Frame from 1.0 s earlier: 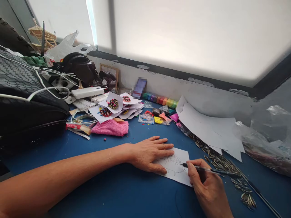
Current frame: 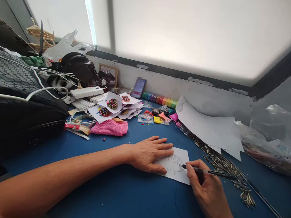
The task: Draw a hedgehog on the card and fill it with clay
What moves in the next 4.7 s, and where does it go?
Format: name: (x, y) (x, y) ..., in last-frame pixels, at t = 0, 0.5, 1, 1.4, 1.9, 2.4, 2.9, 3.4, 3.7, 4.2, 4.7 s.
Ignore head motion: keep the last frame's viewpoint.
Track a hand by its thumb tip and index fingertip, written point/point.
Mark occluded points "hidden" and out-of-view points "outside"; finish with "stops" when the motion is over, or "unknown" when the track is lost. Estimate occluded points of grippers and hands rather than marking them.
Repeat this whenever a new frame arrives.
black and clear pen: (208, 171) (211, 173) (210, 172) (210, 173) (212, 172) (211, 173) (214, 175) (215, 179) (215, 180) (215, 182) (216, 179)
right hand: (186, 166)/(186, 172) (189, 166)/(189, 172) (188, 165)/(187, 172) (188, 166)/(188, 173) (191, 165)/(190, 175) (189, 166)/(189, 176) (189, 167)/(188, 174) (193, 164)/(189, 161) (193, 166)/(186, 161) (192, 167)/(187, 162) (189, 168)/(189, 171)

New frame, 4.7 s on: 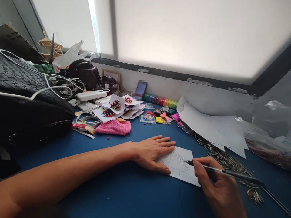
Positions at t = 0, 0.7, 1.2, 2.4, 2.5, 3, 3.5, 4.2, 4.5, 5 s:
black and clear pen: (220, 171) (204, 170) (201, 170) (199, 171) (201, 172) (201, 170) (202, 170) (203, 169) (204, 169) (207, 168)
right hand: (193, 162)/(193, 166) (182, 165)/(181, 167) (180, 165)/(179, 167) (178, 166)/(178, 169) (180, 166)/(179, 168) (181, 166)/(180, 165) (180, 164)/(180, 167) (182, 164)/(181, 166) (182, 163)/(182, 169) (185, 164)/(185, 167)

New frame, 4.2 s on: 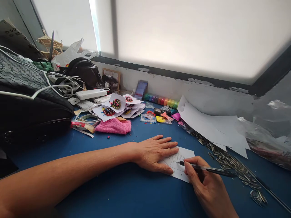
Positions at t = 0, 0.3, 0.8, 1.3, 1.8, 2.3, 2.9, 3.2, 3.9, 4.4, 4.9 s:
black and clear pen: (206, 168) (207, 169) (210, 167) (214, 171) (214, 171) (211, 171) (210, 171) (210, 171) (212, 171) (211, 171) (216, 170)
right hand: (184, 163)/(183, 165) (184, 163)/(184, 168) (187, 163)/(186, 167) (189, 165)/(190, 169) (189, 164)/(189, 166) (188, 164)/(186, 166) (187, 164)/(186, 168) (187, 165)/(185, 169) (189, 165)/(187, 167) (188, 164)/(188, 170) (191, 163)/(191, 170)

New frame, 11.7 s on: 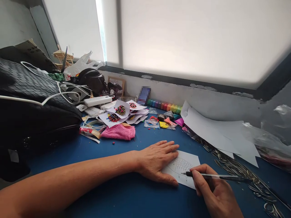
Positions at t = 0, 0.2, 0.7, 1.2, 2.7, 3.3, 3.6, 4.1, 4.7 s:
black and clear pen: (216, 176) (220, 179) (215, 179) (206, 179) (209, 178) (214, 179) (218, 179) stops
left hand: (177, 190)/(180, 156) (178, 178)/(180, 157) (175, 179)/(181, 157) (175, 180)/(181, 156) unknown
right hand: (192, 169)/(195, 185) (193, 168)/(194, 180) (190, 170)/(190, 176) (185, 173)/(183, 173) (186, 171)/(187, 175) (189, 170)/(189, 176) (195, 171)/(194, 175) (192, 169)/(192, 176) (191, 171)/(193, 177)

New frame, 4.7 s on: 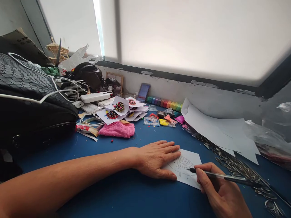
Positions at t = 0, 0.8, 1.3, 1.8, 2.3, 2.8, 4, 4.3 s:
black and clear pen: (222, 177) (213, 178) (214, 178) (219, 177) (218, 178) (223, 178) (222, 178) (221, 178)
right hand: (194, 170)/(195, 175) (192, 170)/(190, 172) (191, 171)/(190, 174) (194, 170)/(193, 174) (193, 170)/(193, 175) (196, 170)/(197, 178) (197, 169)/(195, 175) (196, 169)/(195, 175)

